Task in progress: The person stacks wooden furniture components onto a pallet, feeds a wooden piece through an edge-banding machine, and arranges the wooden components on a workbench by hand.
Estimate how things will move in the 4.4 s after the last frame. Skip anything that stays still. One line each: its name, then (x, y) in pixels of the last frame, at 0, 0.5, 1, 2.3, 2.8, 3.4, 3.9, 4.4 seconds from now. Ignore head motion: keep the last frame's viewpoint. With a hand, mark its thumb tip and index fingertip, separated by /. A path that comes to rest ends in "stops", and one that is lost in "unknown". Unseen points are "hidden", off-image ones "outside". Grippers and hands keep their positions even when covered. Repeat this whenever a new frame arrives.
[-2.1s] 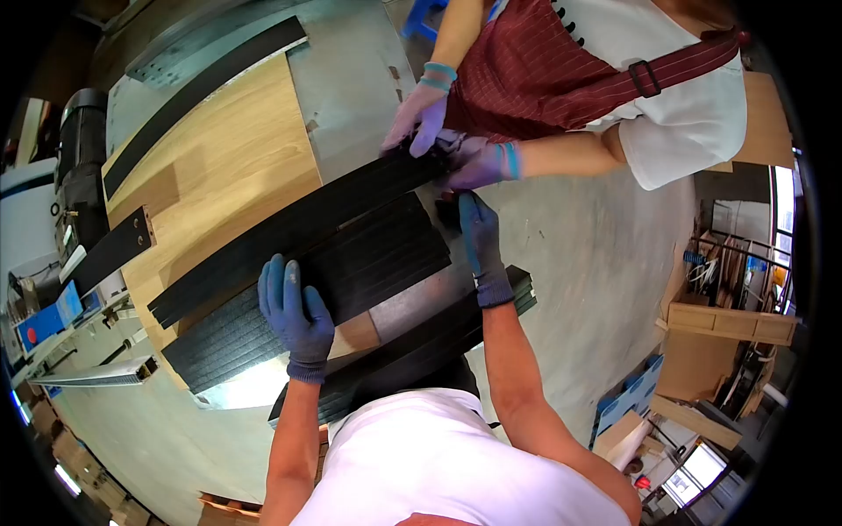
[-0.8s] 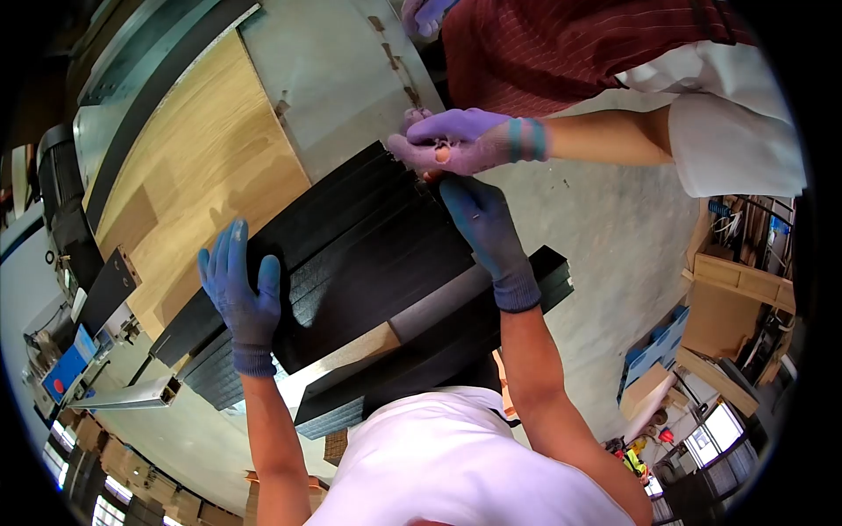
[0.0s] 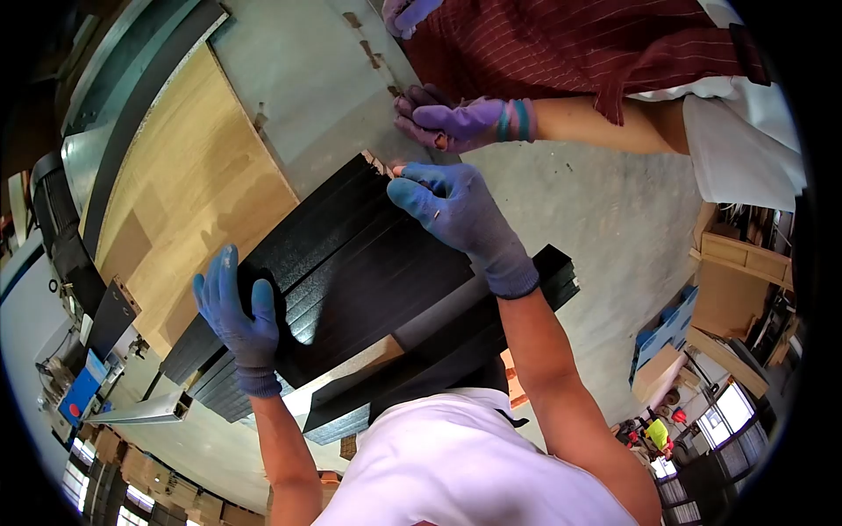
left hand: (261, 279)/(231, 250) (261, 284)/(231, 257) (260, 278)/(232, 251) (248, 278)/(232, 253) (262, 292)/(229, 264) (256, 293)/(222, 270) (255, 305)/(210, 283) (231, 303)/(182, 285)
right hand: (391, 186)/(400, 187) (428, 165)/(424, 179) (409, 170)/(408, 174) (439, 175)/(430, 180) (453, 197)/(449, 213) (451, 190)/(435, 187) (449, 205)/(444, 193) (448, 203)/(433, 200)

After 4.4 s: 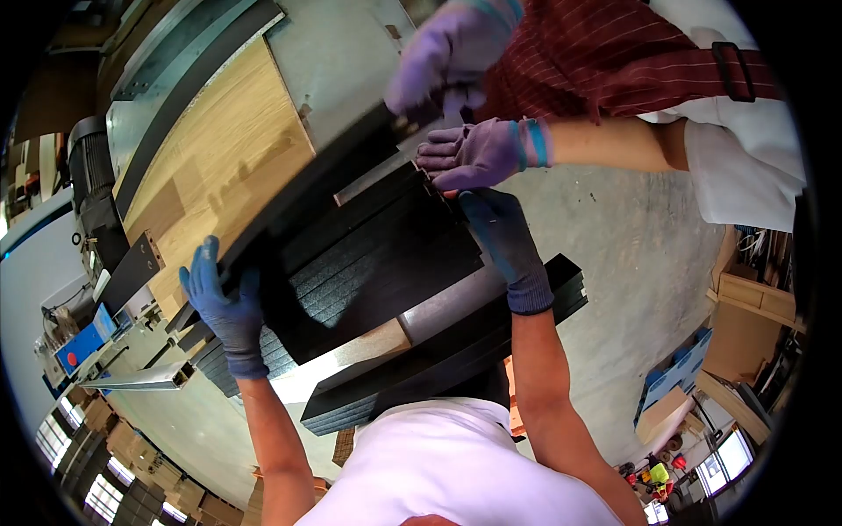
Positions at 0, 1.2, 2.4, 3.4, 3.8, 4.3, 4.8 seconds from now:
short black board with holes: hidden hidden (277, 237) (267, 229) (280, 213) (286, 216) (292, 224)
left hand: (253, 267)/(211, 241) (296, 265)/(272, 240) (270, 257)/(243, 201) (257, 236)/(256, 203) (262, 235)/(269, 205) (267, 237)/(273, 207) (264, 250)/(268, 220)
right hand: (464, 196)/(451, 194) (480, 210)/(469, 213) (474, 212)/(464, 207) (473, 208)/(462, 202) (474, 207)/(464, 202) (475, 206)/(465, 200) (469, 183)/(469, 174)

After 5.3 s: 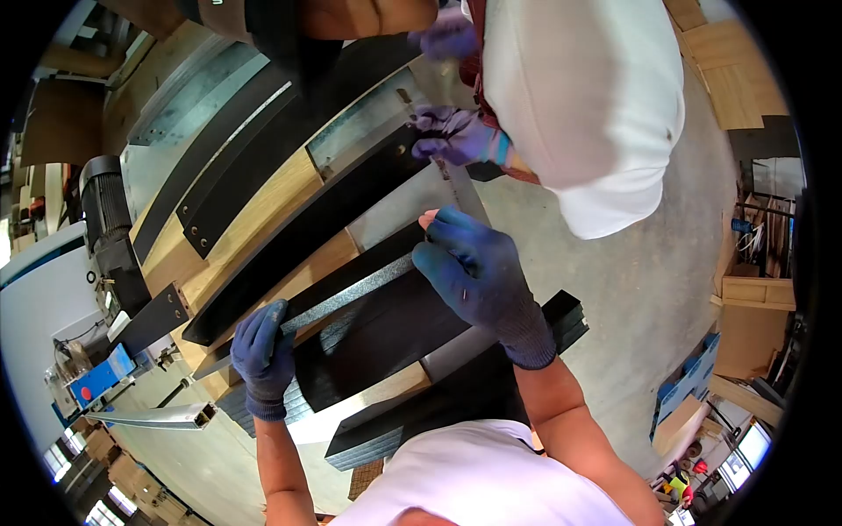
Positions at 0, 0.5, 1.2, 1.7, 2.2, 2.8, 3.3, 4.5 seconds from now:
short black board with holes: (316, 313) (302, 290) (306, 277) (303, 265) (301, 268) (305, 269) (301, 280) (290, 262)
left hand: (292, 327)/(282, 307) (279, 312)/(276, 293) (284, 301)/(287, 276) (285, 285)/(290, 259) (290, 284)/(290, 261) (294, 294)/(285, 265) (297, 292)/(265, 251) (290, 278)/(267, 245)
right hand: (415, 259)/(425, 232) (423, 220)/(419, 208) (430, 222)/(422, 204) (426, 210)/(420, 192) (449, 218)/(444, 206) (490, 247)/(483, 235) (485, 252)/(480, 239) (489, 247)/(481, 235)

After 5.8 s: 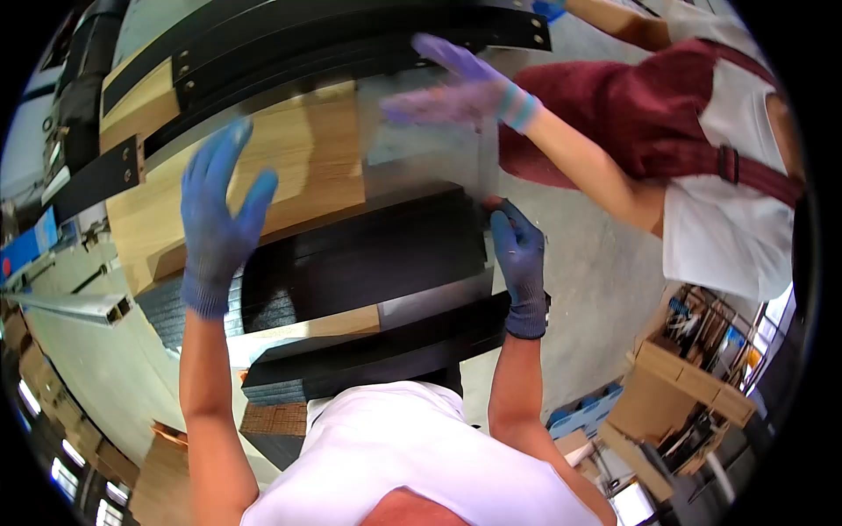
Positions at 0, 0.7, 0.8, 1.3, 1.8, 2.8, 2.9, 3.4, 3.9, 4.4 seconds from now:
wide stack of black boards: (329, 267) (328, 252) (327, 252) (326, 248) (326, 259) (337, 280) (334, 280) (317, 254) (361, 236) (315, 263)
bundle of long black boards: (395, 354) (413, 341) (413, 340) (392, 347) (390, 328) (401, 348) (402, 352) (419, 369) (422, 371) (403, 371)
short black board with holes: (289, 84) (320, 83) (320, 83) hidden hidden hidden hidden hidden hidden hidden
long black board with holes: (309, 63) (347, 56) (347, 56) hidden hidden hidden hidden hidden hidden hidden
left hand: (270, 177)/(248, 125) (301, 244)/(289, 226) (302, 244)/(290, 227) (306, 258)/(292, 243) (305, 265)/(290, 247) (322, 287)/(307, 274) (323, 288)/(307, 275) (324, 296)/(302, 274) (376, 291)/(360, 265) (309, 289)/(298, 266)
right hand: (496, 217)/(493, 201) (556, 296)/(543, 280) (553, 297)/(542, 280) (537, 303)/(524, 300) (532, 276)/(519, 278) (530, 281)/(521, 273) (528, 282)/(520, 273) (529, 287)/(520, 278) (540, 291)/(536, 283) (396, 383)/(387, 380)

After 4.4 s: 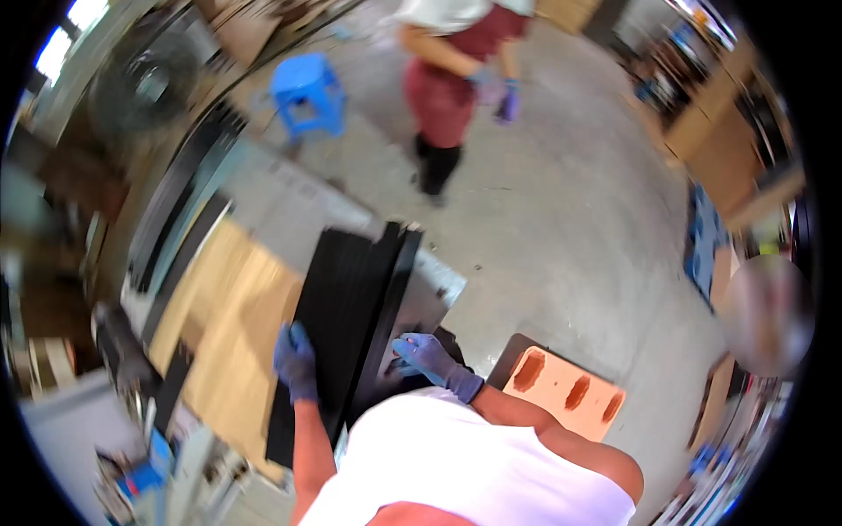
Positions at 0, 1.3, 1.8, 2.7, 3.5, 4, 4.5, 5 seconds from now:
bundle of long black boards: (379, 329) (379, 329) (387, 327) (369, 338) (344, 363) (177, 259) (176, 203) (181, 212)
left hand: (297, 326)/(288, 324) (343, 377)/(312, 357) (363, 379)/(331, 363) (355, 392)/(319, 382) (335, 427)/(292, 407) (168, 295)/(144, 269) (166, 234)/(152, 217) (195, 241)/(182, 231)
right hand: (393, 338)/(395, 346) (434, 241)/(436, 239) (427, 248)/(432, 237) (409, 238)/(372, 223) (402, 226)/(359, 220) (290, 149)/(258, 129) (237, 126)/(220, 116) (245, 133)/(228, 125)

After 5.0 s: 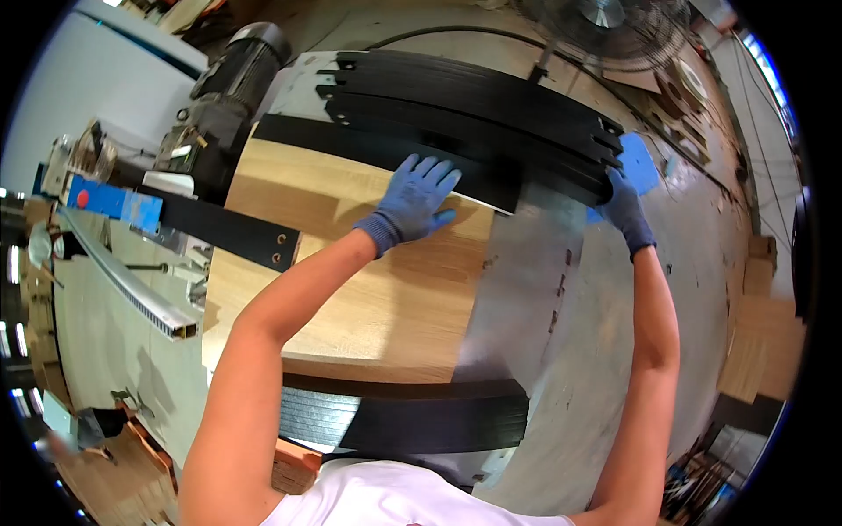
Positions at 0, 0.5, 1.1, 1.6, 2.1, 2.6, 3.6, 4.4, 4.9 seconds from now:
wide stack of black boards: (388, 419) (388, 419) (388, 419) (388, 419) (388, 419) (362, 419) (350, 402) (391, 407) (389, 429)
bundle of long black boards: (474, 142) (493, 147) (493, 147) (493, 147) (493, 147) (493, 147) (493, 147) (493, 147) hidden
black plank with pale edge: (388, 156) (405, 198) (424, 220) (423, 209) (419, 197) (416, 219) stops
left hand: (448, 202)/(454, 170) (471, 255)/(473, 217) (440, 243)/(462, 202) (435, 232)/(447, 191) (360, 288)/(363, 262) (221, 375)/(212, 357) (218, 373)/(225, 355) (216, 385)/(222, 364) (227, 441)/(227, 423)
right hand: (601, 200)/(605, 169) (599, 201)/(607, 164) (566, 272)/(585, 242) (546, 249)/(556, 237) (548, 245)/(561, 229) (533, 388)/(526, 368) (527, 413)/(527, 386) (530, 402)/(514, 394) (510, 407)/(496, 404)

